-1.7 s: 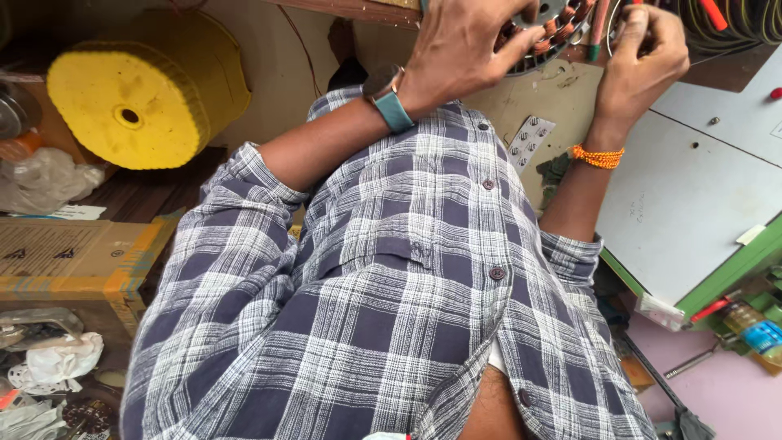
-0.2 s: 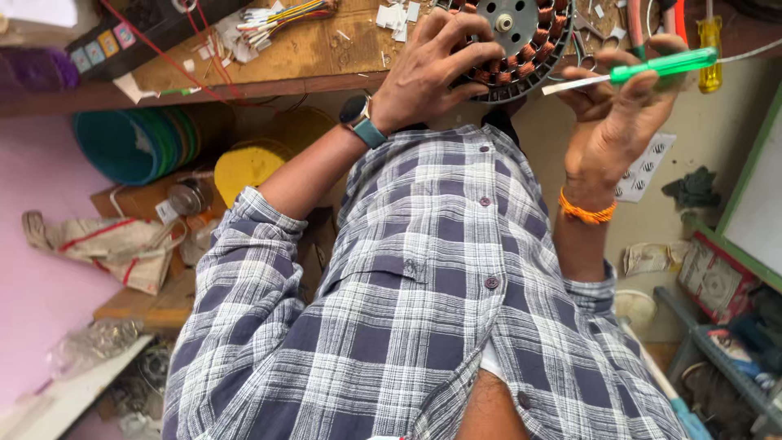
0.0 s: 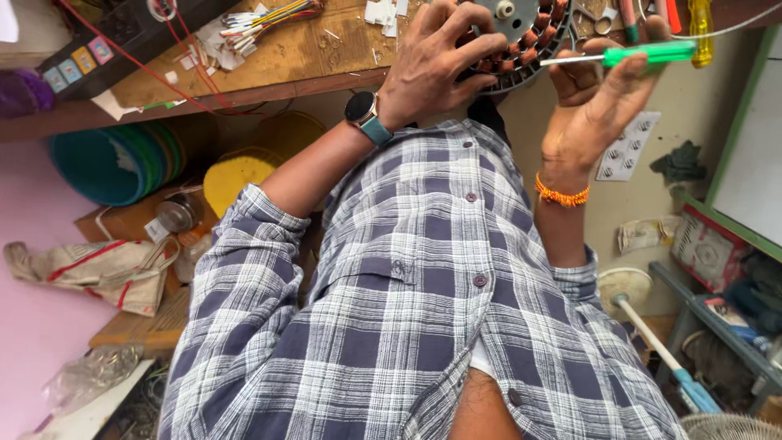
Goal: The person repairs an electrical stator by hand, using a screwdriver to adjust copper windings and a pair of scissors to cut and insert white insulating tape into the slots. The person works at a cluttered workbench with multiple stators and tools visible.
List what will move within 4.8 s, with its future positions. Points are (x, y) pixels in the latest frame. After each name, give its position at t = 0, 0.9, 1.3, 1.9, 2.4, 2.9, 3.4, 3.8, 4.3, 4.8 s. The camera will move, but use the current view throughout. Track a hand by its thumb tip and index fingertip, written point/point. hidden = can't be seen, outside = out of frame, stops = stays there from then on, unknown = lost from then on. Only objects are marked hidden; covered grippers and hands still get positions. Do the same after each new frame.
copper-wound stator with shaft: (503, 22) (512, 23) (514, 25) (508, 28) (508, 31) stops
green-handled screwdriver: (628, 56) (555, 93) (549, 81) (556, 86) (552, 85) (571, 75) (557, 75) (566, 62) (565, 62) (567, 69)
left hand: (488, 82)/(502, 40) (502, 74)/(506, 35) (502, 74)/(507, 33) (500, 67)/(508, 29) stops
right hand: (637, 65)/(662, 24) (542, 92)/(563, 82) (530, 79)/(545, 56) (550, 90)/(570, 65) (541, 87)/(554, 69) (556, 75)/(576, 55) (540, 72)/(564, 55) (540, 57)/(563, 46) (539, 56)/(567, 47) (533, 54)/(544, 43)

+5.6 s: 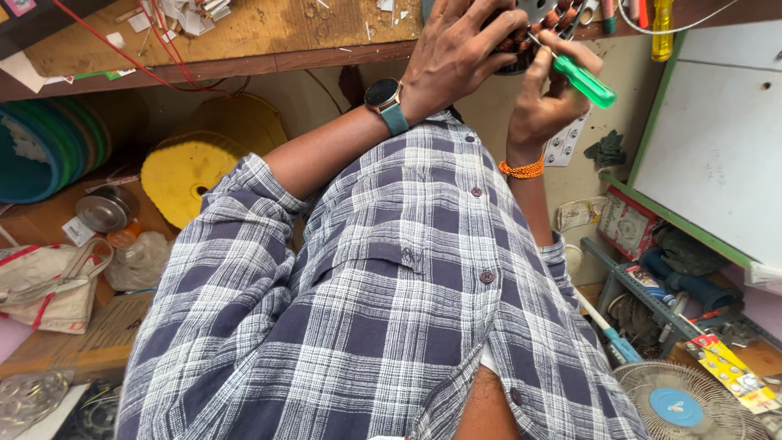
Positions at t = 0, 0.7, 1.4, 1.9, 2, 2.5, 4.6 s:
copper-wound stator with shaft: (523, 15) (520, 18) (517, 13) (520, 19) (519, 16) (516, 8) outside
green-handled screwdriver: (571, 71) (557, 78) (566, 61) (566, 41) (580, 53) (571, 53) hidden
left hand: (513, 55)/(520, 16) (512, 53)/(519, 17) (510, 47)/(512, 15) (507, 49)/(515, 15) (507, 45)/(513, 10) (504, 43)/(510, 6) (443, 14)/outside
right hand: (543, 50)/(558, 41) (534, 49)/(548, 43) (540, 41)/(551, 29) (530, 28)/(544, 25) (536, 27)/(553, 23) (531, 27)/(544, 24) outside

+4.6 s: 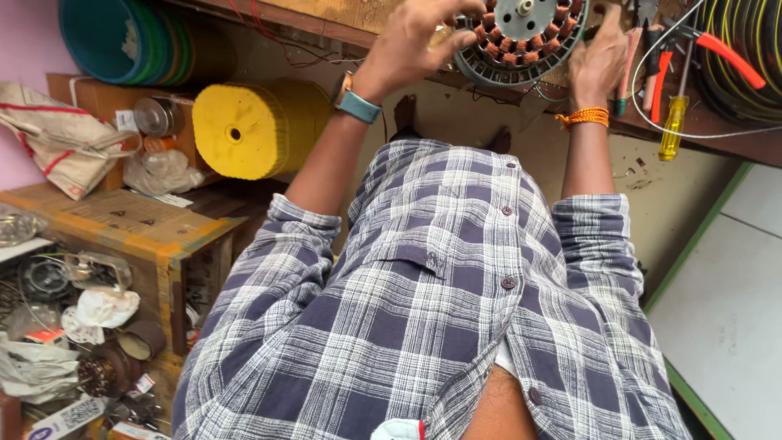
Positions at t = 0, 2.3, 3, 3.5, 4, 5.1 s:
copper-wound stator with shaft: (523, 18) (468, 9) (470, 6) hidden hidden (429, 28)
green-handled screwdriver: hidden (488, 79) (470, 98) (619, 69) (578, 72) hidden
left hand: (473, 39)/(475, 8) (453, 18)/(455, 2) (454, 18)/(456, 5) unknown
right hand: (587, 43)/(608, 9) (472, 76)/(464, 70) (460, 96)/(456, 95) (589, 62)/(594, 59) (565, 75)/(571, 80) (452, 28)/outside

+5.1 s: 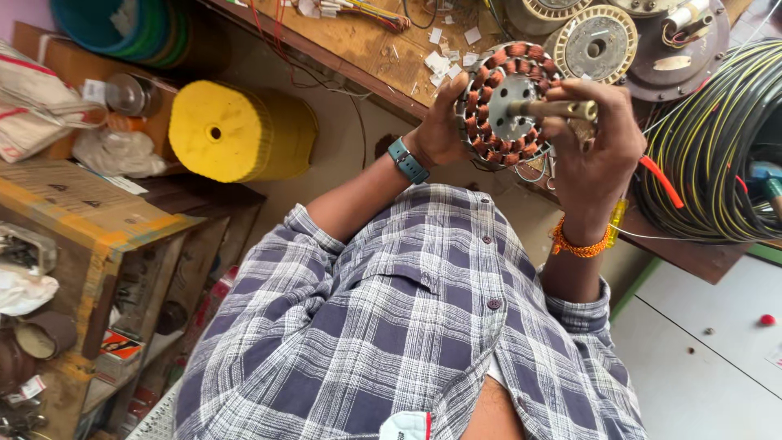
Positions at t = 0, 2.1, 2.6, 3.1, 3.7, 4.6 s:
copper-wound stator with shaft: (513, 108) (522, 42) stops
metal scissors: hidden hidden (559, 151) (588, 203) (577, 188) (683, 238)
small piece of white insulating tape: hidden hidden (430, 43) (532, 98) (598, 164) (621, 176)
left hand: (458, 68)/(535, 61) (428, 29)/(419, 28) (428, 45)/(430, 34) (528, 90)/(536, 86) (605, 154)/(599, 155) (622, 157)/(619, 172)
right hand: (544, 115)/(574, 84) (605, 174)/(607, 163) (552, 178)/(576, 156) (545, 213)/(558, 201) (514, 226)/(516, 188) (619, 185)/(650, 193)

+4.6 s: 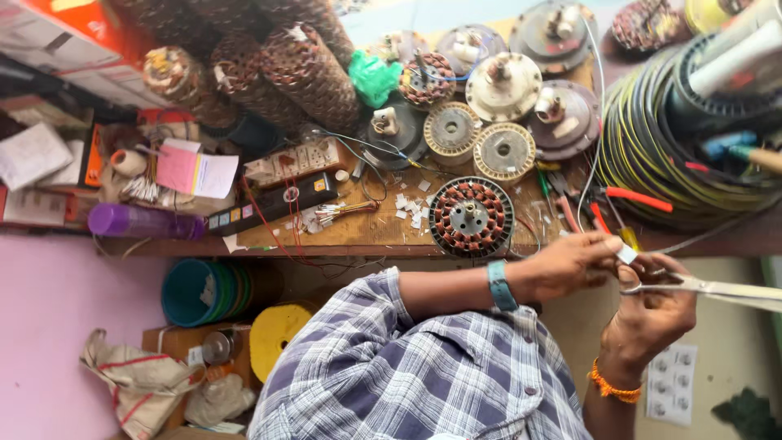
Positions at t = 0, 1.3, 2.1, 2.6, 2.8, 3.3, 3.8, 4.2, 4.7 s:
metal scissors: (696, 286) (579, 253) (661, 250) (578, 238) (572, 261) (546, 250) (587, 249) (549, 253) (549, 249)
small piece of white insulating tape: (627, 254) (576, 233) (578, 214) (567, 210) (565, 205) (542, 230) (534, 214) (544, 216) (546, 212)
left hand: (615, 240)/(623, 251) (577, 224)/(570, 224) (565, 214)/(570, 217) (558, 205)/(567, 204) (555, 204)/(564, 209) (533, 227)/(545, 209) (529, 216)/(527, 215) (536, 220)/(531, 221) (541, 216)/(537, 220)
right hand: (621, 265)/(652, 260) (556, 324)/(546, 288) (606, 306)/(599, 273) (554, 301)/(561, 266) (560, 270)/(582, 242) (542, 253)/(555, 229) (582, 270)/(587, 249) (523, 318)/(523, 276) (524, 301)/(528, 286)

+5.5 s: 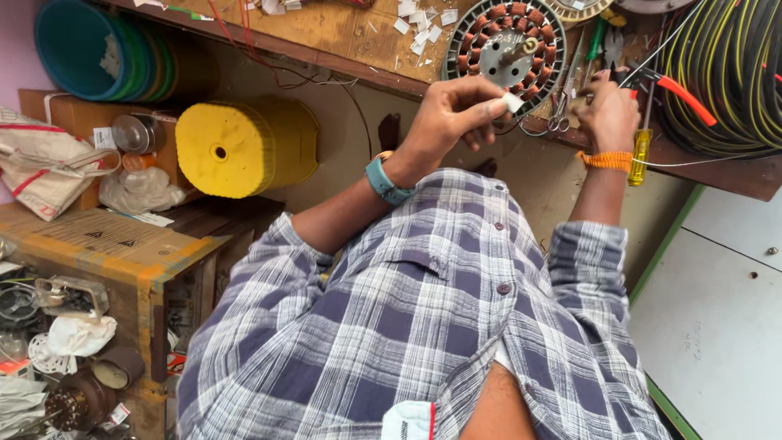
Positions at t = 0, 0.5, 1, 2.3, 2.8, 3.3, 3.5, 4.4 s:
copper-wound stator with shaft: (506, 56) (506, 56) (531, 65) (524, 23) (522, 32) (520, 41) (519, 45) (525, 46)
small piece of white insulating tape: (512, 103) (509, 130) (573, 141) (574, 115) (601, 125) (548, 89) (529, 83) (537, 120)
left hand: (499, 105)/(509, 105) (510, 127)/(504, 135) (505, 3)/(505, 15) (555, 51)/(563, 36) unknown
right hand: (570, 102)/(582, 93) (512, 127)/(521, 118) (575, 143)/(584, 133) (581, 117)/(587, 111) (604, 125)/(611, 122) (554, 93)/(556, 92) (530, 88)/(536, 84) (548, 118)/(549, 120)

